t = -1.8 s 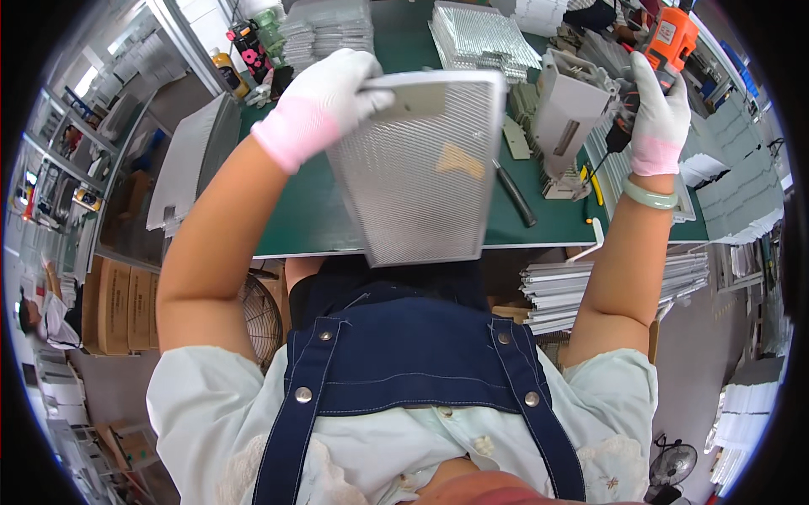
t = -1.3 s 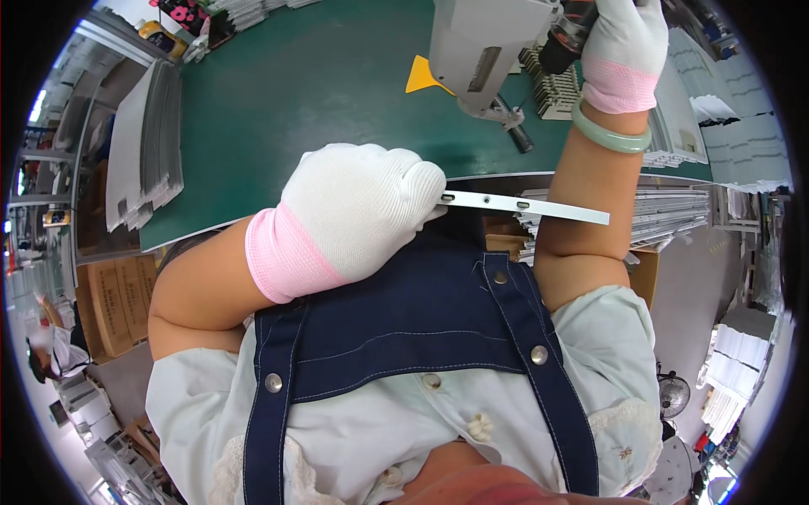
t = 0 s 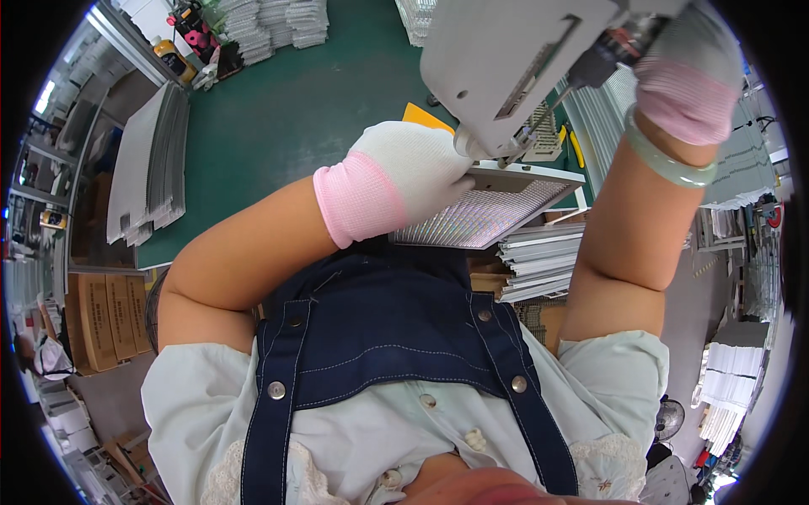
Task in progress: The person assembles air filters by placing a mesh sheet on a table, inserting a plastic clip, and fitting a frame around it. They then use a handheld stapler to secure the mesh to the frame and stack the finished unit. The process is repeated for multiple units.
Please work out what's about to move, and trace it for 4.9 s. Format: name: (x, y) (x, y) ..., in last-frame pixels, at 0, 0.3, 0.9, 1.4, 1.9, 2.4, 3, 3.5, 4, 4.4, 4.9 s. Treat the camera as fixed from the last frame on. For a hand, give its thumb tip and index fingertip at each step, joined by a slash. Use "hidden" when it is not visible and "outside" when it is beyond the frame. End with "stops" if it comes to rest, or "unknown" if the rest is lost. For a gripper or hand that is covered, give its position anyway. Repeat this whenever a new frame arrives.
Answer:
framed metal mesh filter: (487, 208) (481, 213) (474, 212) (408, 205) (287, 129) (283, 120) (284, 129) (314, 152) (320, 156) (508, 72) (642, 103)
orange power driver with gray feeder: hidden (551, 66) (531, 57) outside outside outside outside outside outside outside hidden
small black-handled hammer: (434, 101) (434, 101) (434, 101) (434, 101) (434, 101) (437, 15) (434, 41) (386, 83) (431, 86) stops
left hand: (456, 181)/(461, 153) (462, 189)/(463, 160) (460, 180)/(452, 158) (349, 204)/(334, 186) (143, 218)/(143, 202) (219, 175)/(213, 171) (277, 190)/(276, 163) (361, 241)/(362, 193) (276, 181)/(283, 188) (452, 223)/(448, 174) (398, 212)/(389, 183)

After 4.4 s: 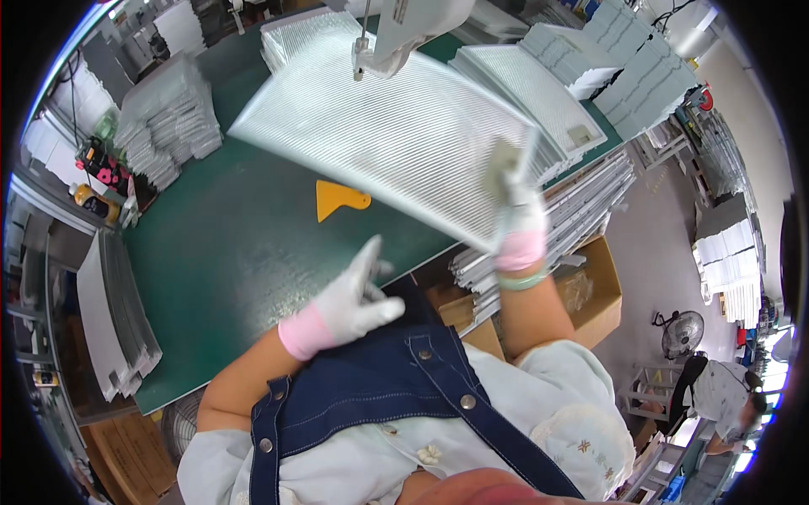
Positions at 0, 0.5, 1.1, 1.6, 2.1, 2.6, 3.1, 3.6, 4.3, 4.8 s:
framed metal mesh filter: (392, 136) (538, 89) (526, 93) stops
notched metal mesh sheet: hidden hidden hidden (108, 311) (88, 313) (115, 315) (119, 294) (115, 291) (110, 317) (97, 328)
left hand: (394, 298)/(376, 246) (345, 299)/(328, 270) (97, 376)/(86, 377) (111, 382)/(101, 380) (77, 385)/(68, 389) (137, 369)/(116, 377) (95, 380)/(91, 380) (92, 351)/(86, 347) (109, 371)/(112, 380) (75, 383)/(80, 375)
right hand: (506, 173)/(504, 157) (591, 119)/(591, 120) (581, 141)/(593, 143) (375, 218)/(376, 183) (357, 260)/(348, 231) (178, 279)/(187, 288) (145, 291)/(145, 289) (145, 292)/(142, 271) (129, 344)/(126, 302) (101, 343)/(84, 303)

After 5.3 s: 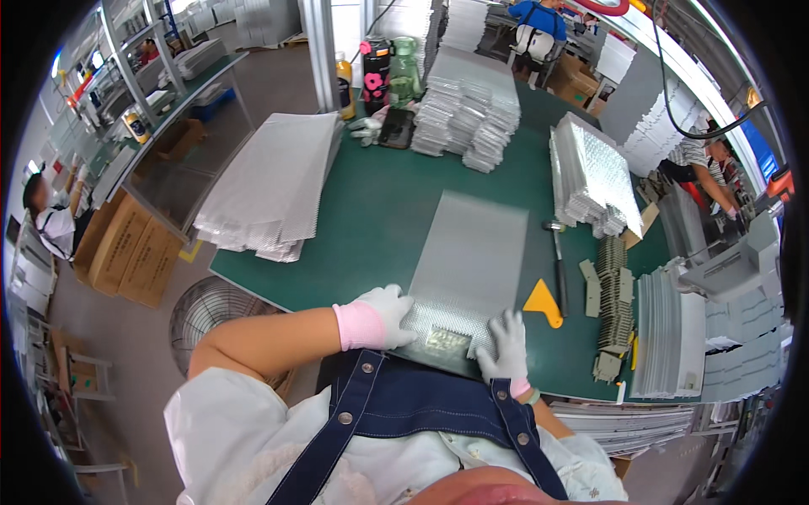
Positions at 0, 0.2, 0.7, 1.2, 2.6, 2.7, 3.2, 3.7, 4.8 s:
notched metal mesh sheet: (474, 82) (474, 82) (474, 82) (458, 72) (483, 79) (475, 78) (486, 82) (483, 78) (509, 166)
left hand: (415, 329)/(408, 294) (471, 196)/(453, 185) (452, 73)/(429, 72) (419, 64)/(418, 62) (463, 61)/(447, 58) (460, 64)/(441, 65) (457, 64)/(449, 61) (464, 43)/(456, 36) (419, 174)/(417, 169)
right hand: (480, 351)/(497, 321) (485, 355)/(502, 326) (469, 355)/(482, 325) (476, 351)/(488, 323) (518, 88)/(524, 85) (512, 88)/(520, 85) (518, 100)/(535, 101) (521, 83)/(537, 76) (530, 265)/(533, 254)

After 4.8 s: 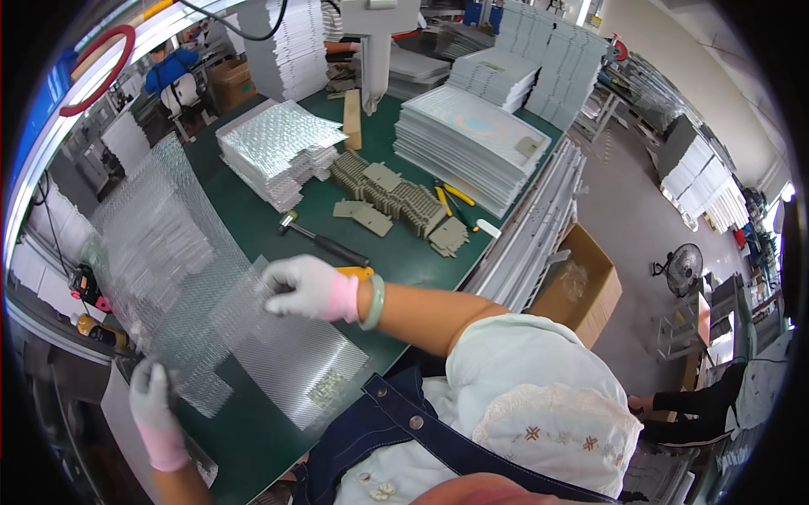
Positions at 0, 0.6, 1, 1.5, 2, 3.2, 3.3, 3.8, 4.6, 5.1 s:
notched metal mesh sheet: (177, 278) (278, 330) (289, 336) stops
notched metal mesh sheet: hidden hidden hidden hidden hidden (255, 162) (255, 162) (255, 162) (282, 135) (232, 179)
left hand: (156, 365)/(158, 356) (264, 388)/(244, 391) (277, 381)/(260, 389) (277, 381)/(263, 393) (277, 377)/(266, 392) (279, 369)/(263, 364) (279, 369)/(262, 363) (265, 343)/(237, 327) (288, 349)/(255, 329) (282, 335)/(255, 313)
right hand: (267, 307)/(262, 296) (332, 343)/(345, 322) (332, 339)/(348, 320) (334, 339)/(350, 320) (331, 334)/(350, 318) (281, 325)/(270, 287) (281, 325)/(272, 287) (283, 326)/(274, 287) (335, 117)/(338, 122) (320, 186)/(303, 174)

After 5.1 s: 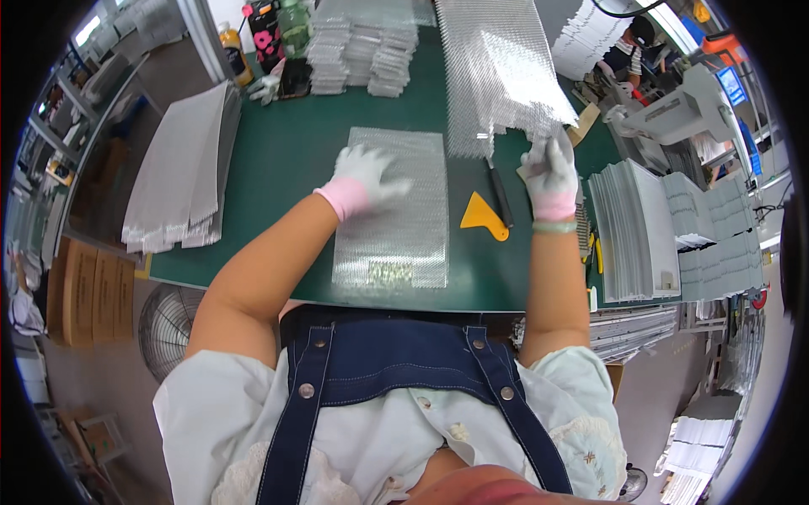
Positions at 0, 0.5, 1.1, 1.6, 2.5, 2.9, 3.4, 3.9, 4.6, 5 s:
notched metal mesh sheet: (499, 69) (395, 212) (392, 211) (393, 215) (394, 210) (402, 218) (389, 246) (383, 249) stops
gray plastic clip: hidden hidden hidden hidden hidden (568, 274) (575, 266) (472, 309) (385, 328) (384, 327)
left hand: (410, 204)/(400, 167) (363, 229)/(326, 205) (368, 235)/(336, 229) (367, 250)/(334, 227) (370, 285)/(362, 267) (371, 306)/(364, 280) (355, 306)/(362, 337) (354, 296)/(368, 302) (357, 305)/(368, 301) (371, 314)/(375, 317)
right hand: (555, 148)/(551, 126) (435, 259)/(459, 254) (433, 255)/(454, 253) (435, 259)/(457, 255) (423, 288)/(432, 279) (487, 262)/(495, 254) (563, 263)/(581, 267) (487, 301)/(481, 289) (399, 320)/(392, 313) (419, 302)/(407, 303)

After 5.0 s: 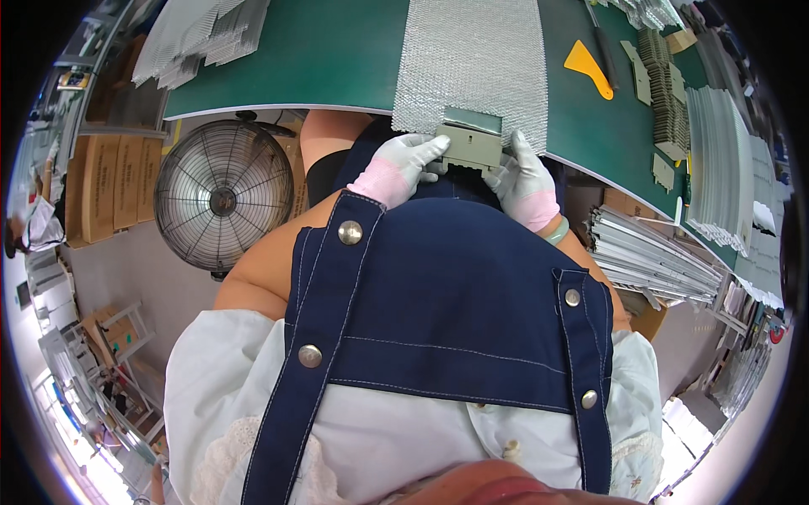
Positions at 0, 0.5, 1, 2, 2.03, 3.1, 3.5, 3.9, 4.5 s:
notched metal mesh sheet: (471, 61) (471, 61) (485, 65) (487, 63) (488, 65) (494, 91) (493, 89) (495, 83) (501, 82)
gray plastic clip: (469, 146) (473, 143) (474, 126) (507, 131) (508, 132) (502, 160) (502, 156) (505, 149) (509, 149)
left hand: (446, 138)/(447, 148) (440, 131)/(445, 158) (475, 100)/(493, 64) (477, 95)/(497, 66) (477, 97)/(498, 69) (495, 126)/(514, 98) (498, 125)/(515, 97) (501, 121)/(515, 91) (495, 113)/(513, 85)
right hand: (510, 135)/(492, 136) (518, 151)/(496, 161) (472, 129)/(455, 139) (506, 134)/(495, 134) (506, 135)/(496, 135) (497, 160)/(479, 159) (500, 155)/(492, 154) (500, 148)/(493, 149) (493, 151)/(477, 153)

